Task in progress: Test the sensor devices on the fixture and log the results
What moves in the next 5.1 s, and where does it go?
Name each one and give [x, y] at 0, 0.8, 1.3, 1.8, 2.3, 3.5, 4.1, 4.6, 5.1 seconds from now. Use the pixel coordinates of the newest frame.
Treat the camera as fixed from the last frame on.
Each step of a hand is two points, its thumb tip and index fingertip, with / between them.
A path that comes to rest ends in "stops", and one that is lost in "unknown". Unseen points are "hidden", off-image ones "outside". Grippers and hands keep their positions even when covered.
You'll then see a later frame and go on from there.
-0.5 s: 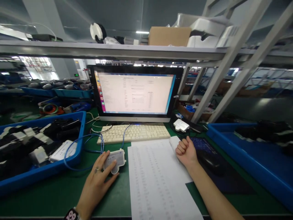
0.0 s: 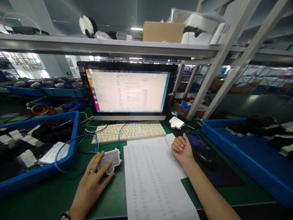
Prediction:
left hand: [111, 173]/[111, 162] [111, 172]/[111, 162] [110, 172]/[111, 162] [110, 172]/[111, 162] [109, 172]/[111, 163] [110, 173]/[112, 163] [109, 174]/[111, 163] [88, 170]/[88, 159] [93, 168]/[94, 162]

